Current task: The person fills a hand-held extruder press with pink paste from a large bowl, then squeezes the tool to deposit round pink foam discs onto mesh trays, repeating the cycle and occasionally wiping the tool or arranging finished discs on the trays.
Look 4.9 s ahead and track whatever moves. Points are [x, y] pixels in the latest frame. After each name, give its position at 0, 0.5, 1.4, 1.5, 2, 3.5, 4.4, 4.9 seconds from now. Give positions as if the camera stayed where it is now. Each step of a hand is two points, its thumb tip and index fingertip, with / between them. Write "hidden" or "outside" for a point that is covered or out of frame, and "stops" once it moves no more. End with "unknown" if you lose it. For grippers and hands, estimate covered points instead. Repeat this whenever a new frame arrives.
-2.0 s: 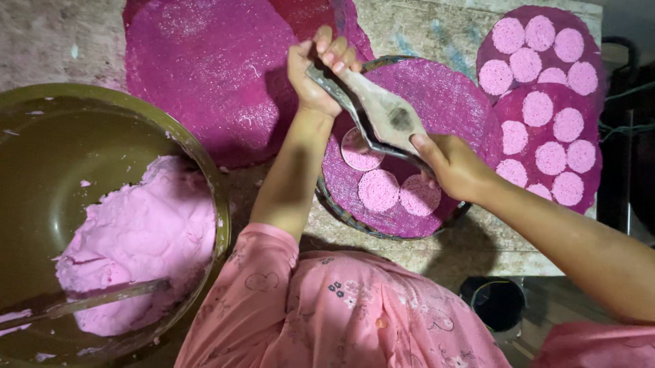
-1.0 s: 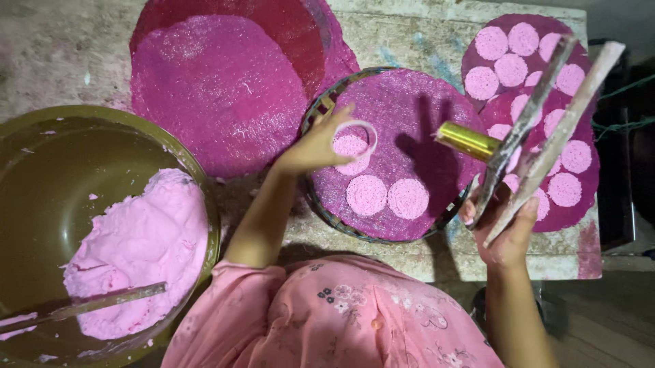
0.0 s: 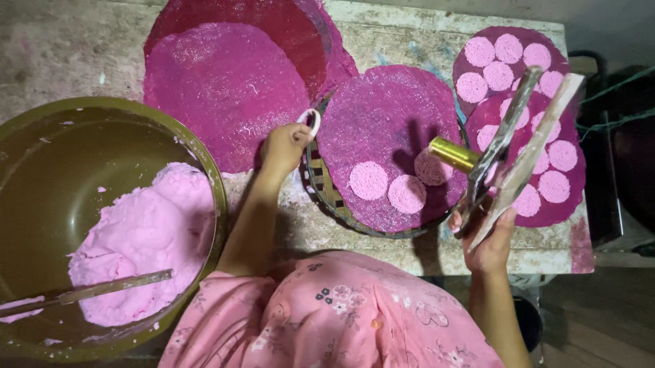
hand-held extruder press with brass nozzle: [496, 169] [486, 170] [426, 153] [422, 154] [372, 128] [402, 89] [116, 287] outside
white plastic ring mold: [308, 125] [349, 142] [347, 149] [346, 148] [341, 145] stops
long flat spatula knife: [87, 292] [87, 292] [87, 292] [87, 292] [87, 292] [87, 292] [69, 298] [59, 301]
left hand: [312, 135]/[314, 131] [343, 163]/[348, 159] [341, 175]/[350, 167] [341, 174]/[352, 158] [270, 68]/[306, 81] [385, 126]/[401, 91] [56, 346]/[102, 320] [31, 308]/[45, 288]
right hand: [519, 210]/[474, 191] [507, 211]/[472, 189] [461, 182]/[426, 177] [460, 180]/[425, 182] [407, 126]/[420, 166] [455, 149]/[481, 122] [216, 215]/[208, 205] [123, 285]/[109, 264]

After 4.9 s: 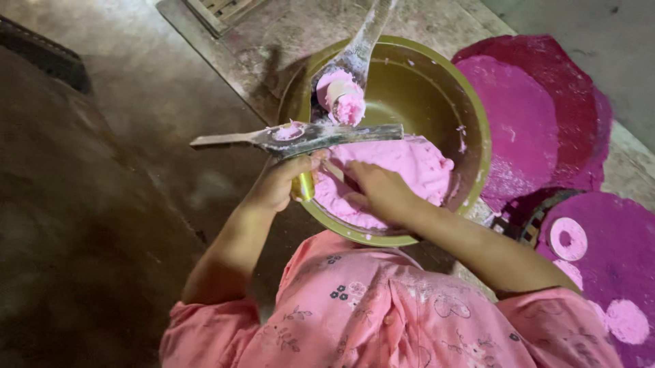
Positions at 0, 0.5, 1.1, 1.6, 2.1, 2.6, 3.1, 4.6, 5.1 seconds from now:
hand-held extruder press with brass nozzle: [312, 123] [288, 118] [308, 109] [380, 145] [353, 114] [345, 111] [374, 146] [350, 105] [347, 89]
long flat spatula knife: [336, 172] [371, 172] [427, 171] [442, 155] [402, 137] [441, 132] [426, 157] [345, 71] [384, 136]
left hand: [311, 160]/[320, 155] [302, 147]/[300, 142] [316, 117]/[289, 84] [384, 162]/[383, 132] [364, 135]/[360, 110] [357, 137]/[352, 118] [380, 165]/[376, 143] [353, 123]/[340, 94] [350, 114]/[339, 82]
right hand: [350, 193]/[351, 172] [357, 146]/[362, 149] [432, 183]/[415, 177] [417, 166]/[410, 149] [452, 166]/[443, 143] [499, 152]/[491, 143] [445, 168]/[437, 159] [402, 143]/[389, 99] [394, 159]/[393, 130]

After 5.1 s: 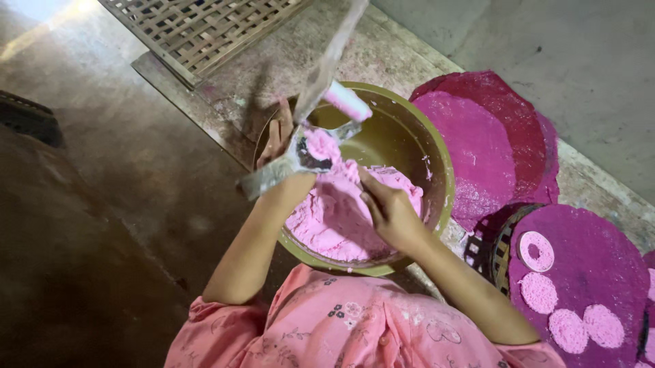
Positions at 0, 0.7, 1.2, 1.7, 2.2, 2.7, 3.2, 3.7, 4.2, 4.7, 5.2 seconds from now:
hand-held extruder press with brass nozzle: [315, 133] [491, 251] [616, 347] outside [629, 255] [630, 251] outside outside outside outside outside
white plastic ring mold: [535, 250] [535, 250] [535, 250] [535, 250] [535, 250] [535, 250] [535, 250] [533, 308] [529, 287] [504, 262] [494, 260]
long flat spatula knife: [353, 174] [324, 221] stops
left hand: [320, 155]/[307, 127] [428, 271]/[436, 247] [516, 350]/[527, 329] outside [563, 182]/[588, 184] [586, 166]/[619, 182] [520, 225]/[529, 208] [504, 325]/[539, 264] [515, 310]/[537, 248] [513, 296]/[532, 289] [488, 244]/[492, 214]
right hand: [364, 194]/[361, 167] [580, 235]/[565, 166] outside/[626, 357] outside/[638, 320] [622, 303]/[576, 321] [616, 301]/[564, 309] outside/[622, 337] outside outside outside [645, 362]/[619, 328]

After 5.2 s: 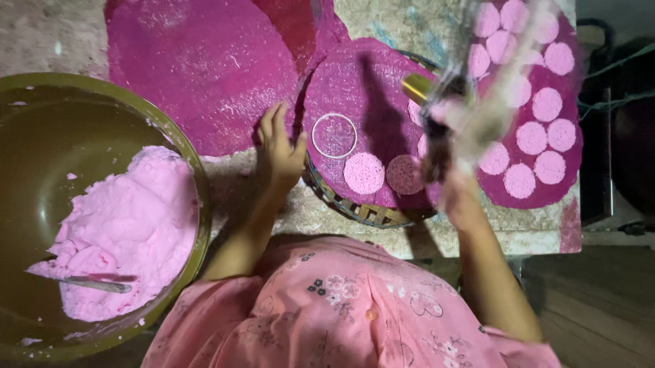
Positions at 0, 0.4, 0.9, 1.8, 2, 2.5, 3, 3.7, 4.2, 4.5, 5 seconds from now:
hand-held extruder press with brass nozzle: [455, 112] [207, 43] [191, 78] stops
white plastic ring mold: [334, 135] [334, 135] [334, 119] [357, 138] [345, 115] [368, 125] [376, 140] [361, 114] [367, 121] [380, 120] [378, 115]
round woven tray with magenta mesh liner: [381, 133] [388, 126] [388, 123] [247, 31] stops
left hand: [305, 134]/[286, 101] [321, 156]/[298, 132] [325, 151]/[327, 131] [329, 123]/[343, 115] [329, 96]/[344, 91] [376, 125]/[381, 116] [388, 138]/[394, 133] [364, 118]/[367, 113] [371, 109]/[377, 105] [389, 118]/[396, 115] [385, 126]/[394, 122]
right hand: [451, 167]/[435, 137] [211, 83]/[237, 28] [333, 140]/[336, 134] [373, 162]/[371, 147] [362, 160]/[382, 122] [389, 128]/[384, 119] [395, 125]/[391, 109] [359, 160]/[351, 153] [373, 147]/[372, 131] [380, 138]/[377, 130] [379, 137]/[377, 126]

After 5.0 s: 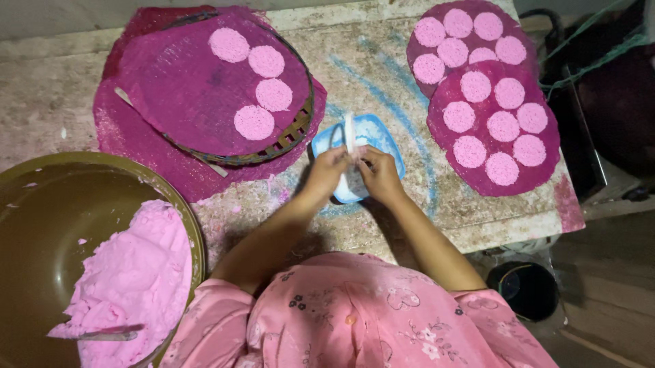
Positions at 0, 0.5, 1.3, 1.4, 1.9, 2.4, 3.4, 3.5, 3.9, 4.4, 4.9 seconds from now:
hand-held extruder press with brass nozzle: [169, 138] [169, 138] [169, 138] [169, 138] [169, 138] [169, 138] [169, 138] [169, 138] [152, 124] [285, 60] [340, 193]
white plastic ring mold: [350, 136] [328, 132] [343, 145] [345, 145] [337, 145] [364, 142] [322, 169] [320, 168] [320, 168] [322, 174] [301, 182]
round woven tray with magenta mesh liner: [218, 88] [218, 88] [218, 88] [218, 88] [218, 88] [217, 90] [353, 154] stops
left hand: [356, 144]/[365, 139] [326, 130]/[337, 121] [348, 136]/[356, 127] [344, 138]/[353, 133] [328, 134]/[341, 129] [224, 133]/[221, 131] [314, 195]/[315, 184] [314, 195]/[315, 182] [319, 195]/[312, 182] [328, 201]/[325, 189] [234, 146]/[294, 108]
right hand: [352, 155]/[348, 145] [340, 176]/[337, 168] [341, 159]/[341, 156] [342, 160]/[342, 156] [347, 167]/[341, 157] [373, 170]/[371, 163] [345, 182]/[333, 172] [323, 167]/[308, 154] [180, 174]/[177, 90] [336, 127]/[319, 79] [416, 187]/[392, 203]

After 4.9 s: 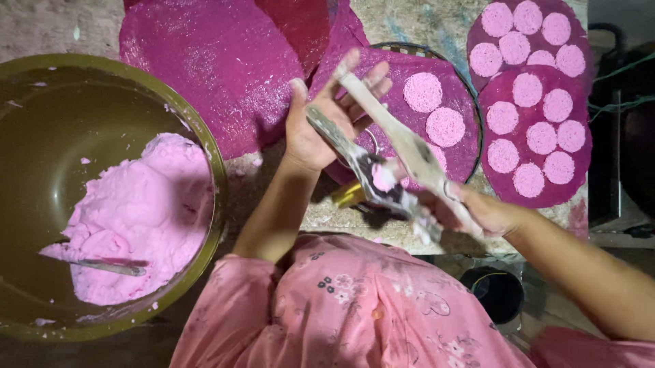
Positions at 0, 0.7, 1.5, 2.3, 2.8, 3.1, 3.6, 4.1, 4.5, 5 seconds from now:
hand-held extruder press with brass nozzle: [394, 169] [364, 128] [366, 129] [378, 113] [518, 143] [529, 158] [531, 159] [528, 164] [530, 169] [519, 163]
white plastic ring mold: [360, 146] [360, 146] [360, 146] [360, 146] [356, 150] [350, 151] [350, 151] [354, 135] [348, 150] [350, 148]
left hand: [290, 92]/[357, 66] [281, 78]/[292, 79] [289, 69]/[305, 76] [309, 51]/[330, 54] [375, 155]/[369, 140] [360, 140]/[363, 146] [335, 157]/[347, 146] [373, 145]/[365, 130] [347, 148]/[343, 145] [348, 176]/[346, 120]
right hand: [454, 180]/[419, 190] [407, 144]/[417, 184] [404, 143]/[408, 177] [415, 143]/[399, 145] [522, 202]/[488, 170] [536, 209]/[506, 184] [534, 206]/[504, 180] [529, 213]/[499, 187] [531, 217]/[502, 193] [523, 212]/[492, 189]

